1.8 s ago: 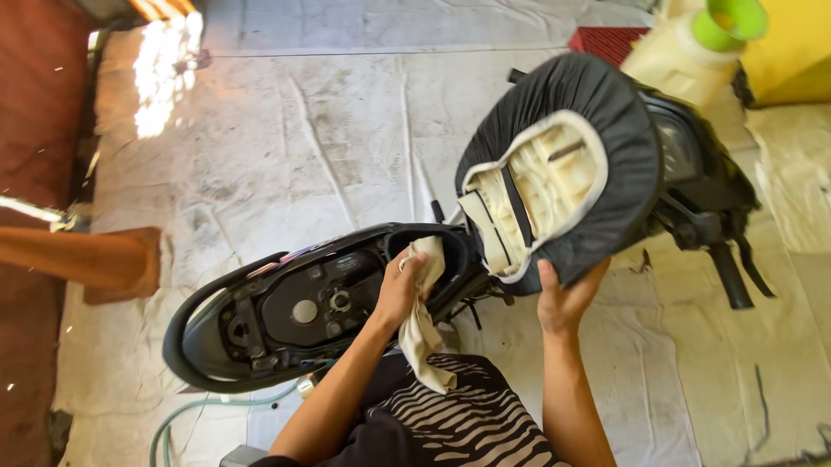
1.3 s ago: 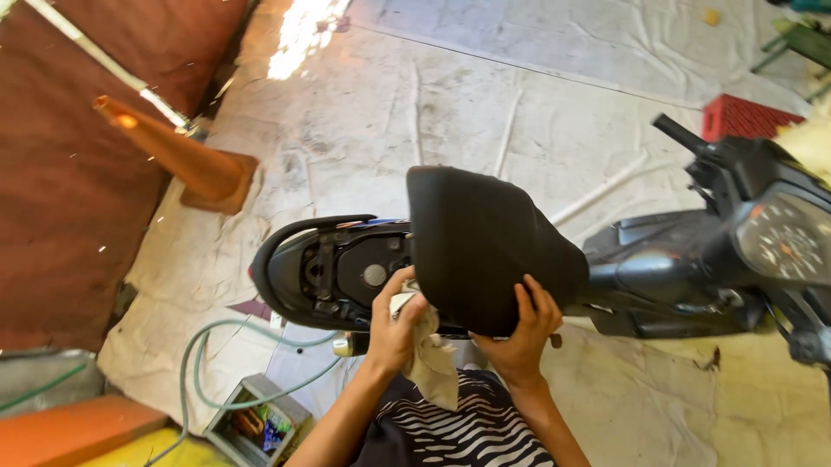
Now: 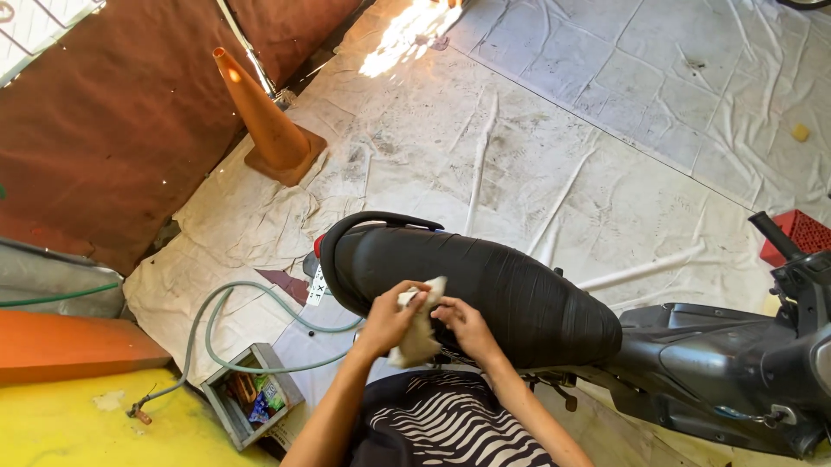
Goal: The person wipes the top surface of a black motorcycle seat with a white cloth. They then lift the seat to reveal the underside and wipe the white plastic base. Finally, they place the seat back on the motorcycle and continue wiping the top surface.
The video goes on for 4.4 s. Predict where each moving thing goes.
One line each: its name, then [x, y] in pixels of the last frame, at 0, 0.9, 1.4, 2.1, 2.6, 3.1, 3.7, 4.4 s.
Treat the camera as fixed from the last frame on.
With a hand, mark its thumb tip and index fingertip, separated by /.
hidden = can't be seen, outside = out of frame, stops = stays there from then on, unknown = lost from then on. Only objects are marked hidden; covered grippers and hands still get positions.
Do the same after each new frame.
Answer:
white cloth: [418, 327] [463, 308] [443, 317] [423, 318] [493, 283] [465, 255] [526, 254] [528, 285]
left hand: [426, 296]/[432, 288] [471, 313]/[472, 293] [546, 416]/[546, 409] [517, 358]/[518, 356] [374, 263]/[366, 246] stops
right hand: [440, 313]/[437, 298] [472, 294]/[470, 291] [418, 320]/[412, 302] [424, 331]/[419, 311] [489, 271]/[494, 246] [445, 261]/[464, 243] [519, 256]/[532, 247] [525, 289]/[531, 266]

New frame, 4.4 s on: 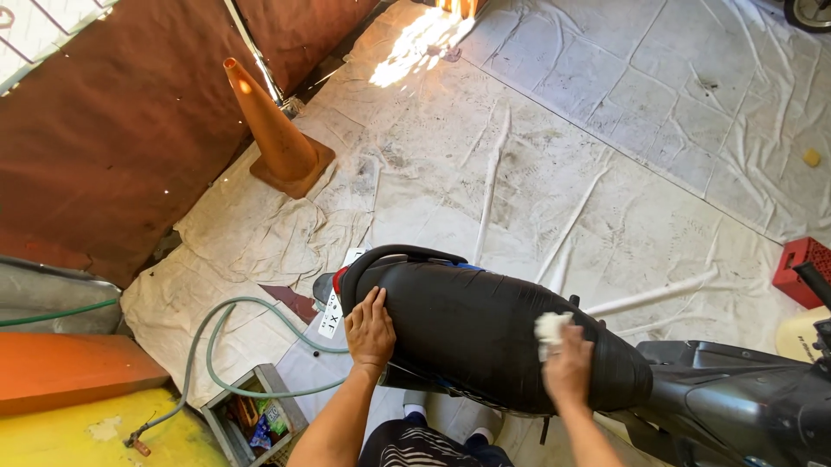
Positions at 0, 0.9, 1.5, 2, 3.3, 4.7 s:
white cloth: [552, 333] [531, 303] [529, 360] [398, 296] [457, 271] [587, 351]
right hand: [548, 337]/[556, 313] [518, 310]/[534, 295] [528, 370]/[540, 342] [391, 307]/[392, 282] [453, 280]/[460, 267] [588, 363]/[589, 342]

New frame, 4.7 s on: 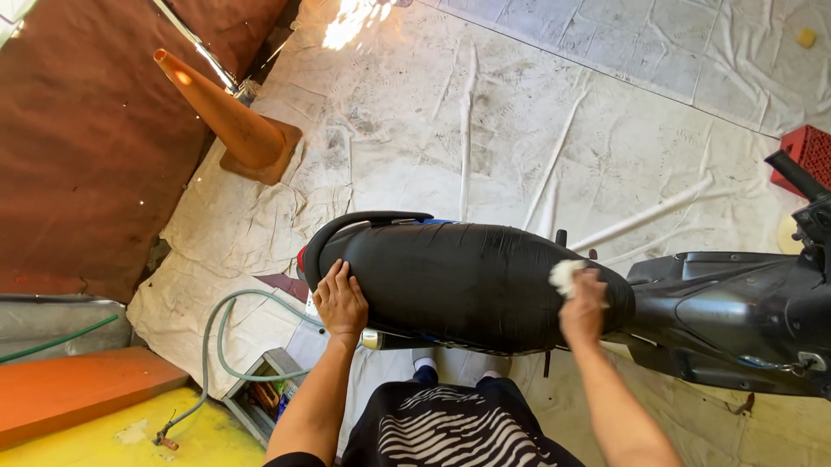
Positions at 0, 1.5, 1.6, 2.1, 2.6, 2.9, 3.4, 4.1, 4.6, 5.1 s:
white cloth: [569, 278] [428, 242] [431, 215] [416, 313] [392, 233] [412, 317] [479, 244] [616, 258] [599, 269] [480, 285]
left hand: [353, 276]/[348, 260] [355, 274]/[349, 261] [357, 266]/[351, 256] [358, 260]/[354, 252] [350, 268]/[354, 253] [355, 263]/[351, 253] [371, 262]/[350, 254] [407, 262]/[362, 245] [483, 277]/[457, 239] [460, 268]/[460, 253]
right hand: [572, 289]/[569, 268] [438, 248]/[429, 237] [431, 228]/[430, 219] [437, 311]/[418, 304] [399, 249]/[393, 229] [423, 324]/[405, 314] [475, 259]/[479, 239] [605, 260]/[613, 255] [596, 265]/[597, 264] [491, 296]/[482, 279]

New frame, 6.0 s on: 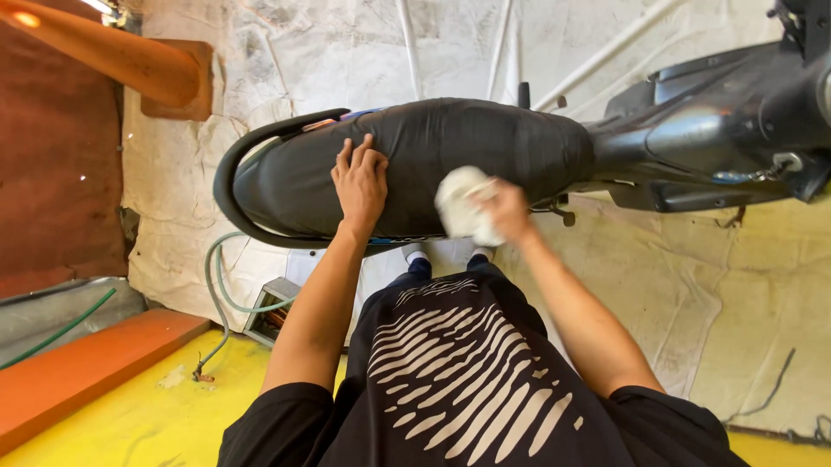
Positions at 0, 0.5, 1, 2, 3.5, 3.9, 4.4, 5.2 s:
white cloth: [465, 204] [401, 209] [360, 262] [393, 120] [422, 146] [412, 107] [518, 114] [509, 119]
left hand: [387, 160]/[381, 159] [281, 175]/[264, 160] [283, 180]/[269, 157] [266, 178]/[264, 157] [377, 177]/[365, 140] [377, 173]/[355, 138] [379, 168]/[348, 139] [374, 177]/[346, 137]
right hand: [475, 201]/[475, 193] [416, 207]/[412, 199] [367, 264]/[354, 242] [389, 126]/[399, 116] [431, 176]/[427, 147] [396, 143]/[400, 113] [508, 106]/[518, 93] [501, 111]/[509, 101]

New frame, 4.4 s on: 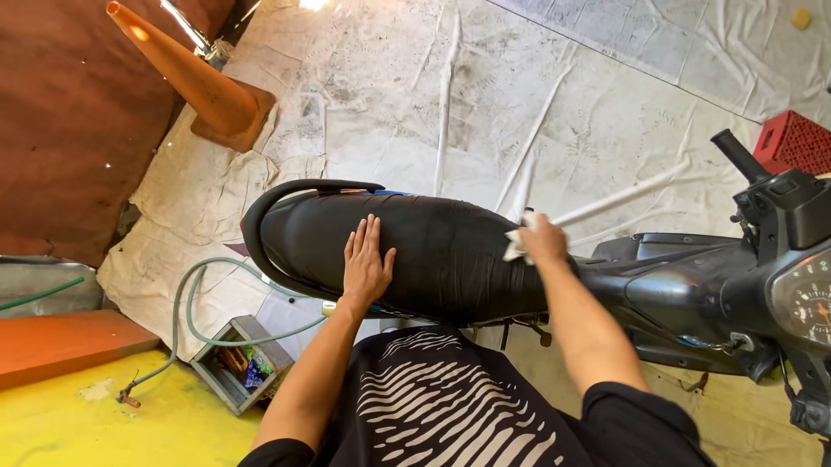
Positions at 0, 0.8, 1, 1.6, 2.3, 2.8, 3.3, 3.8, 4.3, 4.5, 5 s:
white cloth: [522, 239] [514, 241] [537, 248] [442, 315] [420, 293] [416, 251] [527, 280] [340, 278] [343, 219] [346, 283] [378, 197]
left hand: [394, 250]/[377, 217] [387, 254]/[375, 214] [385, 254]/[374, 214] [405, 253]/[377, 214] [387, 248]/[393, 236] [335, 230]/[315, 199] [323, 226]/[315, 199] [310, 230]/[308, 206] [307, 225]/[302, 201] [300, 223]/[300, 204] [297, 220]/[297, 203]
right hand: [516, 230]/[526, 222] [509, 233]/[518, 227] [543, 246]/[553, 247] [455, 317]/[452, 316] [412, 305]/[418, 300] [402, 270]/[407, 257] [525, 274]/[532, 265] [333, 269]/[336, 253] [341, 241]/[335, 219] [342, 276]/[334, 265] [366, 212]/[366, 201]

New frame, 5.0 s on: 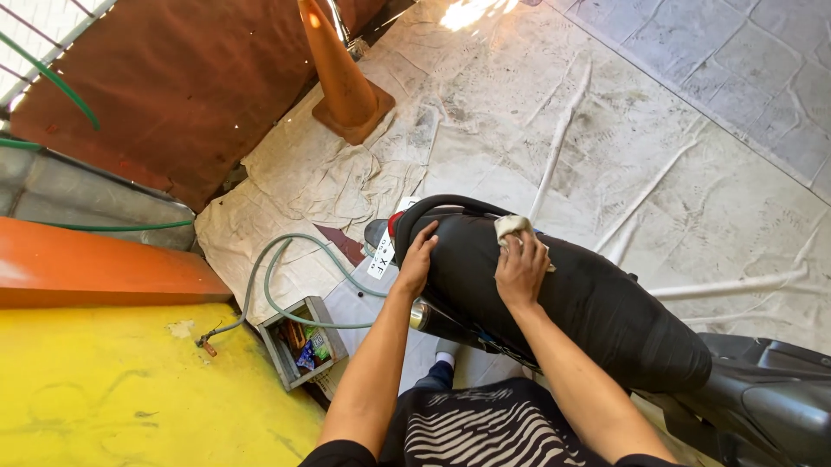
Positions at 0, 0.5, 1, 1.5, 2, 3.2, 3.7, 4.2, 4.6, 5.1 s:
white cloth: [518, 235] [485, 228] [483, 216] [505, 216] [486, 250] [484, 303] [478, 314] [564, 278] [546, 250] [471, 283]
left hand: [434, 235]/[434, 218] [435, 238]/[435, 221] [431, 236]/[433, 220] [430, 237]/[433, 221] [430, 237]/[434, 222] [431, 238]/[435, 222] [428, 241]/[431, 225] [442, 250]/[432, 224] [439, 252]/[431, 224] [437, 256]/[432, 226]
right hand: [501, 245]/[505, 235] [483, 247]/[483, 224] [484, 232]/[483, 215] [497, 231]/[495, 214] [494, 262]/[485, 247] [502, 309]/[490, 296] [493, 332]/[483, 308] [557, 297]/[563, 279] [546, 272]/[549, 256] [487, 297]/[481, 278]

